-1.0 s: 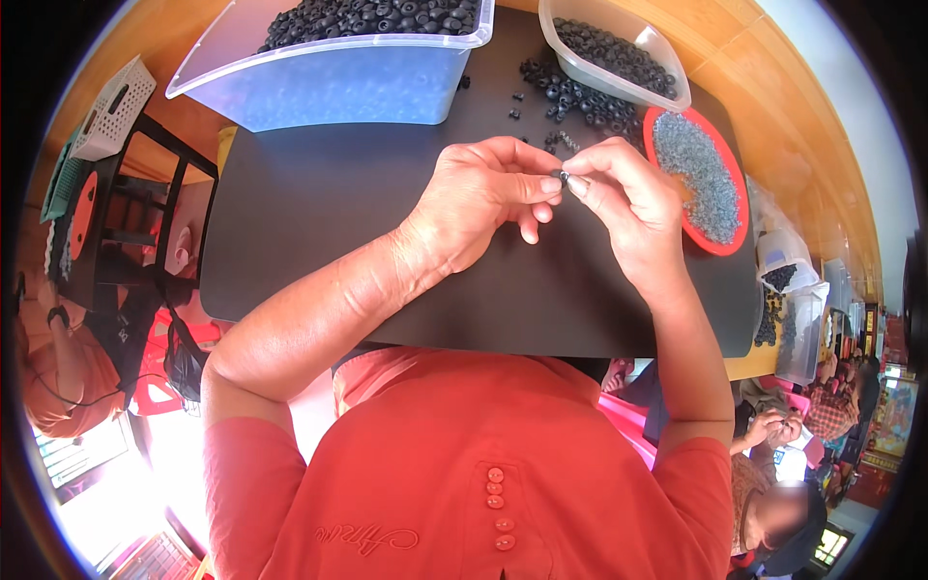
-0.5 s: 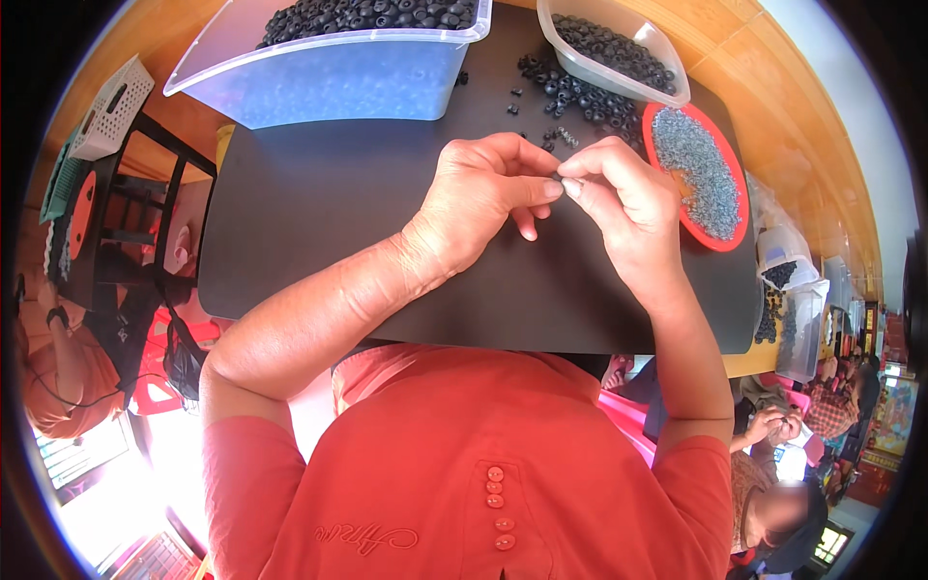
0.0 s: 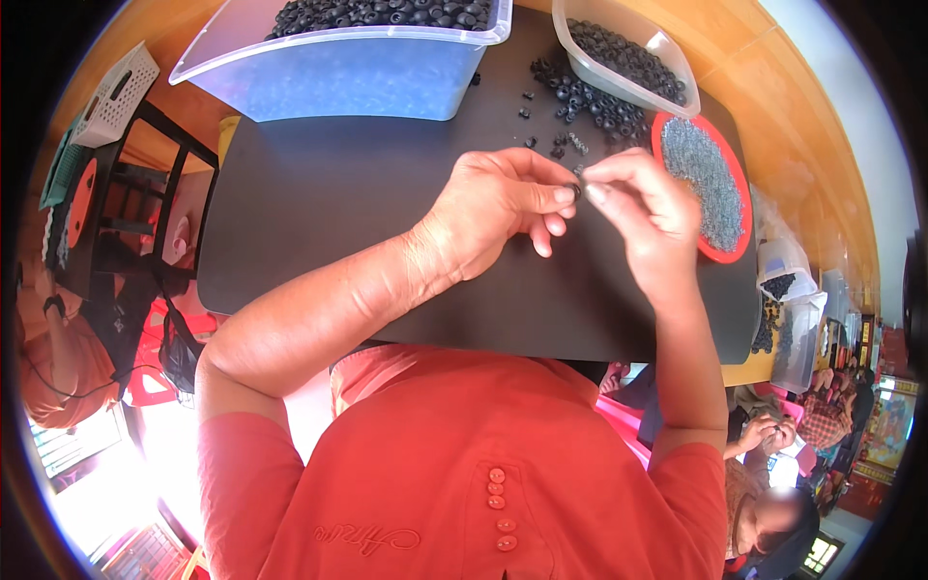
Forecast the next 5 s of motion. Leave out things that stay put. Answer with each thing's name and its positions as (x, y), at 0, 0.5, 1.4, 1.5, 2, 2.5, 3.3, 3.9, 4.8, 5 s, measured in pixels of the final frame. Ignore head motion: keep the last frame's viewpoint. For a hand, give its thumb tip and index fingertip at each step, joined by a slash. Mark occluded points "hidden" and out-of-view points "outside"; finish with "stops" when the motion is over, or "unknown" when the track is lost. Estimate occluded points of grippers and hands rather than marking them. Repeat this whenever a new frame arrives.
small black plastic socket: (576, 190) (573, 179) (567, 158) (567, 159) (565, 162) (562, 162) (580, 168) hidden hidden hidden
small black plastic cap: hidden hidden (573, 149) (571, 150) (569, 157) (565, 158) (583, 167) hidden hidden hidden
left hand: (568, 188)/(571, 186) (588, 254)/(585, 250) (559, 158)/(559, 160) (558, 157)/(558, 159) (550, 158)/(556, 161) (547, 159)/(552, 161) (544, 150)/(558, 171) (579, 207)/(575, 221) (551, 173)/(553, 187) (542, 161)/(546, 170)
right hand: (595, 188)/(592, 177) (554, 110)/(541, 97) (582, 151)/(577, 136) (580, 154)/(573, 139) (579, 162)/(571, 145) (566, 174)/(572, 154) (570, 173)/(591, 157) (576, 54)/(573, 44) (565, 120)/(559, 108) (569, 129)/(571, 114)

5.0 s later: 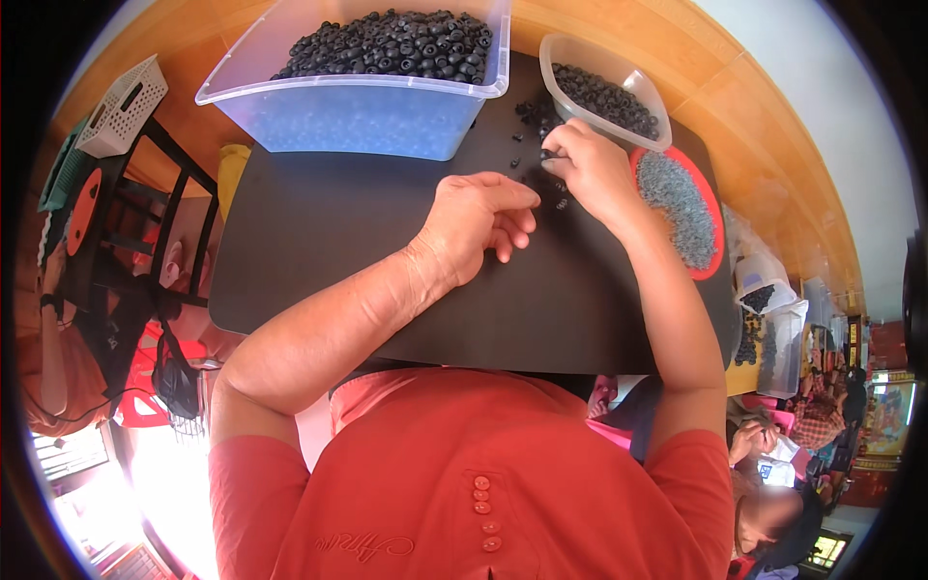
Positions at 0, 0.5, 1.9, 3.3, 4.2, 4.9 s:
small black plastic socket: (547, 155) (559, 210) (546, 220) (537, 198) (540, 195) (552, 219)
small metal spring: hidden hidden hidden (570, 191) (559, 249) (557, 216)
left hand: (531, 198)/(534, 205) (556, 223)/(566, 200) (542, 206)/(551, 216) (528, 184)/(537, 193) (529, 190)/(539, 193) (545, 211)/(549, 215)
right hand: (553, 167)/(555, 154) (575, 203)/(553, 211) (650, 215)/(651, 211) (583, 200)/(581, 192) (572, 251)/(566, 241) (570, 220)/(569, 214)

